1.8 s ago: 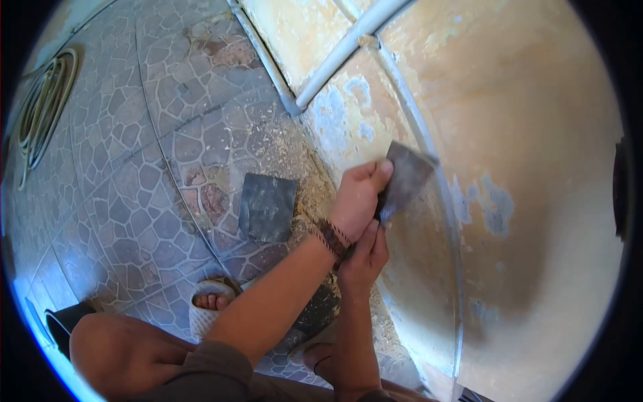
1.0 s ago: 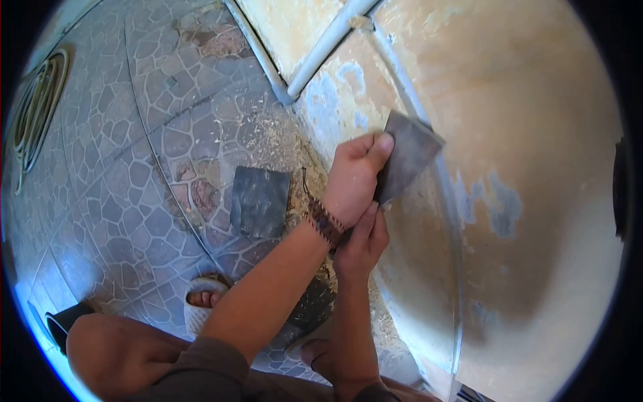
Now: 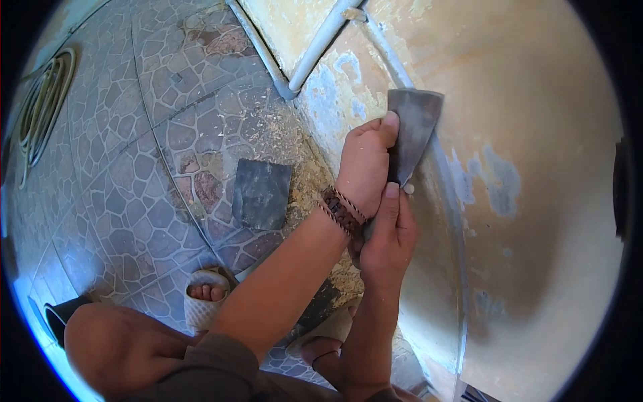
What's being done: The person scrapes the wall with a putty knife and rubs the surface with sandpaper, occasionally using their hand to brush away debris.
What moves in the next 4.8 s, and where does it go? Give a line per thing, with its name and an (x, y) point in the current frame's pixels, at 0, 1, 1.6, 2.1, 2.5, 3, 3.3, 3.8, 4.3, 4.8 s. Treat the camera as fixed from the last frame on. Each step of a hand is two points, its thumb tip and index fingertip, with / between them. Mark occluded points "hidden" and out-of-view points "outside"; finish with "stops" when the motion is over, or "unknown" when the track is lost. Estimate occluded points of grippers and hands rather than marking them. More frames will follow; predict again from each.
putty knife with steel blade and pale handle: (408, 146) (397, 164) (397, 145) (402, 152) (406, 167) (400, 160) (398, 158) (400, 153) (397, 155) (392, 141)
left hand: (390, 119)/(409, 139) (410, 165)/(386, 126) (408, 146)/(388, 110) (412, 152)/(389, 115) (412, 172)/(394, 131) (407, 166)/(391, 125) (406, 167)/(389, 128) (406, 162)/(389, 126) (413, 154)/(386, 115) (402, 138)/(379, 96)
right hand: (387, 196)/(367, 206) (406, 224)/(396, 185) (407, 202)/(390, 173) (417, 212)/(401, 185) (415, 227)/(395, 200) (407, 214)/(385, 191) (405, 217)/(384, 193) (404, 201)/(381, 178) (412, 222)/(405, 188) (398, 197)/(391, 170)

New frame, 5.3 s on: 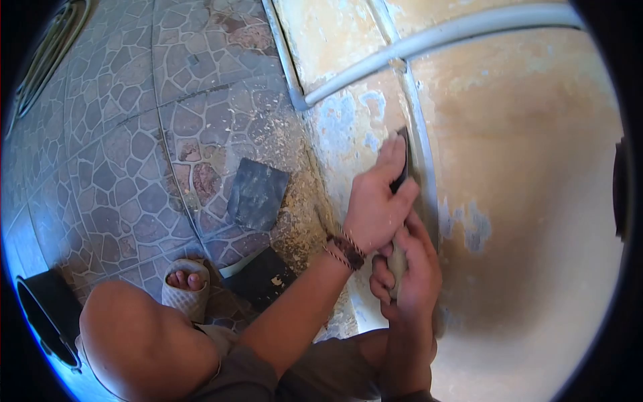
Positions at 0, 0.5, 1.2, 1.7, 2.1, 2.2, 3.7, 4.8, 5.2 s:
putty knife with steel blade and pale handle: (400, 178) (368, 181) (368, 166) (369, 159) (378, 171) (378, 175) (395, 123) (376, 103) (361, 97)
left hand: (409, 183)/(396, 145) (363, 159)/(367, 172) (363, 149)/(366, 163) (362, 146)/(363, 160) (371, 146)/(373, 158) (369, 150)/(367, 156) (406, 127)/(388, 104) (379, 108)/(372, 96) (371, 113)/(364, 113)
right hand: (404, 230)/(396, 207) (365, 216)/(352, 214) (350, 201)/(338, 199) (351, 193)/(340, 200) (367, 217)/(366, 200) (374, 220)/(378, 199) (397, 181)/(393, 156) (380, 153)/(374, 132) (361, 142)/(356, 123)

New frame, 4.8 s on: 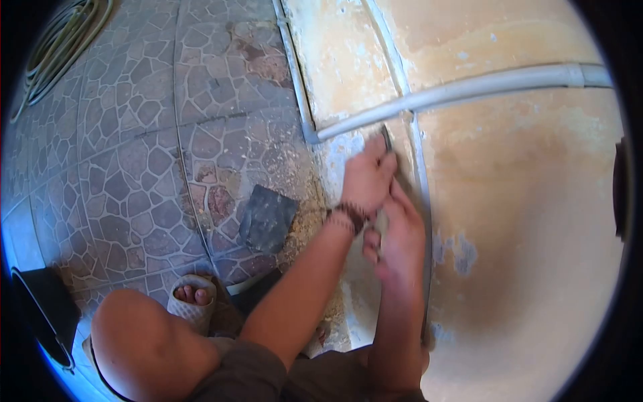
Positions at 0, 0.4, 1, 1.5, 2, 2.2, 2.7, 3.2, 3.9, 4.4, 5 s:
putty knife with steel blade and pale handle: (386, 149) (374, 142) (364, 158) (356, 153) (354, 148) (352, 162) (338, 154) (334, 143) (324, 145) (337, 154) (336, 150)
left hand: (388, 153)/(381, 140) (380, 156)/(374, 155) (369, 167)/(364, 166) (360, 165)/(354, 172) (364, 162)/(356, 160) (361, 173)/(350, 169) (344, 159)/(341, 173) (343, 152)/(351, 162) (338, 151)/(342, 162) (346, 162)/(348, 172) (341, 161)/(343, 170)
right hand: (389, 193)/(383, 174) (374, 184)/(369, 166) (368, 195)/(360, 180) (355, 192)/(350, 177) (358, 192)/(351, 180) (361, 205)/(356, 193) (342, 186)/(333, 175) (346, 159)/(336, 159) (332, 156)/(325, 157) (344, 172)/(338, 171) (343, 177)/(336, 173)

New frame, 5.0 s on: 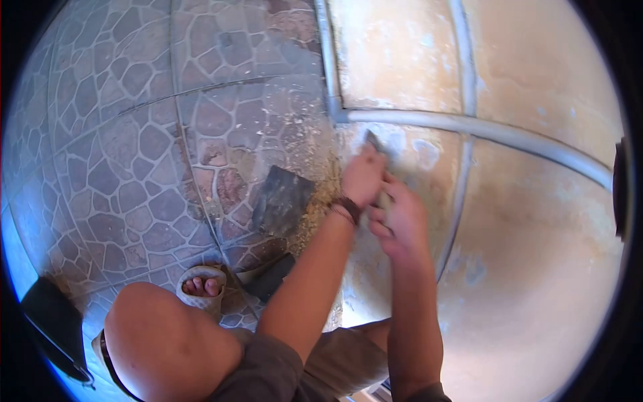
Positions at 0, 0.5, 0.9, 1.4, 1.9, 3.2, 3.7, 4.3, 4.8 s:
putty knife with steel blade and pale handle: (376, 146) (420, 238) (412, 244) (423, 230) (432, 206) (411, 233) (414, 228) (415, 220) (418, 233)
left hand: (378, 157)/(374, 162) (414, 225)/(407, 218) (422, 225)/(416, 234) (429, 206)/(423, 218) (434, 179)/(431, 194) (420, 218)/(415, 213) (423, 203)/(418, 216) (421, 193)/(419, 206) (431, 203)/(426, 213)
right hand: (387, 185)/(375, 173) (413, 278)/(411, 263) (403, 275)/(397, 260) (421, 260)/(407, 253) (433, 250)/(427, 231) (398, 272)/(399, 253) (404, 270)/(409, 250) (405, 259)/(415, 237) (404, 267)/(410, 246)

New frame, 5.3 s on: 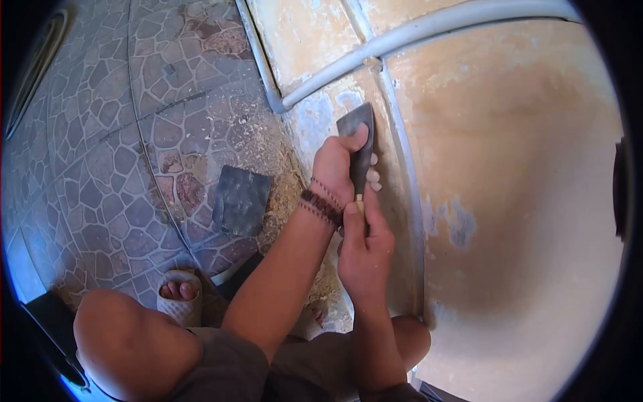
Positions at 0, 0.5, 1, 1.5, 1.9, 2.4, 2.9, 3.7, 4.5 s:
putty knife with steel blade and pale handle: (360, 161) (363, 173) (369, 169) (372, 197) (373, 196) (367, 159) (368, 139) (356, 130) (361, 155)
left hand: (364, 126)/(369, 146) (367, 137)/(370, 156) (372, 130)/(375, 153) (376, 160)/(378, 180) (378, 155)/(379, 179) (366, 122)/(374, 140) (367, 105)/(374, 125) (357, 93)/(364, 114) (364, 120)/(372, 137)
right hand: (352, 214)/(363, 195) (354, 223)/(365, 204) (362, 219)/(371, 202) (361, 246)/(369, 227) (365, 240)/(372, 221) (365, 206)/(372, 191) (368, 190)/(373, 175) (356, 171)/(364, 157) (355, 198)/(368, 180)

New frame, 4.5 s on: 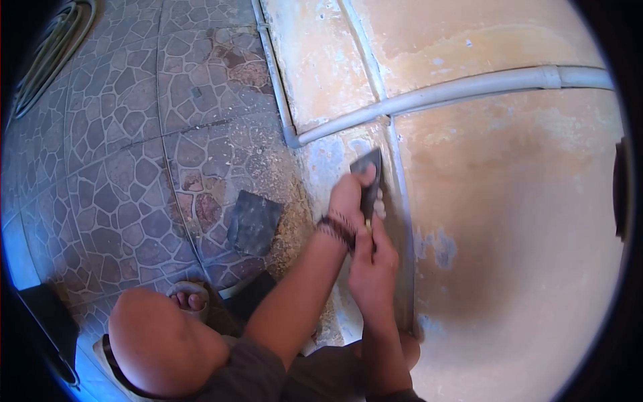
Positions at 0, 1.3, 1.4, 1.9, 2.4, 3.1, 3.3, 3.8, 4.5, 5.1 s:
putty knife with steel blade and pale handle: (369, 193) (370, 208) (369, 199) (370, 197) (371, 193) (367, 178) (373, 187) (388, 221) (387, 213) (382, 210)
left hand: (372, 165)/(378, 179) (375, 212)/(361, 186) (372, 209)/(362, 185) (372, 208)/(365, 199) (380, 198)/(372, 179) (370, 194)/(363, 188) (376, 203)/(368, 197) (388, 232)/(381, 208) (386, 230)/(380, 208) (384, 224)/(378, 213)
right hand: (365, 227)/(373, 213) (369, 257)/(371, 234) (364, 252)/(365, 228) (365, 252)/(361, 230) (367, 252)/(357, 237) (362, 242)/(355, 225) (365, 246)/(355, 232) (379, 280)/(372, 261) (377, 270)/(371, 251) (371, 261)/(365, 243)

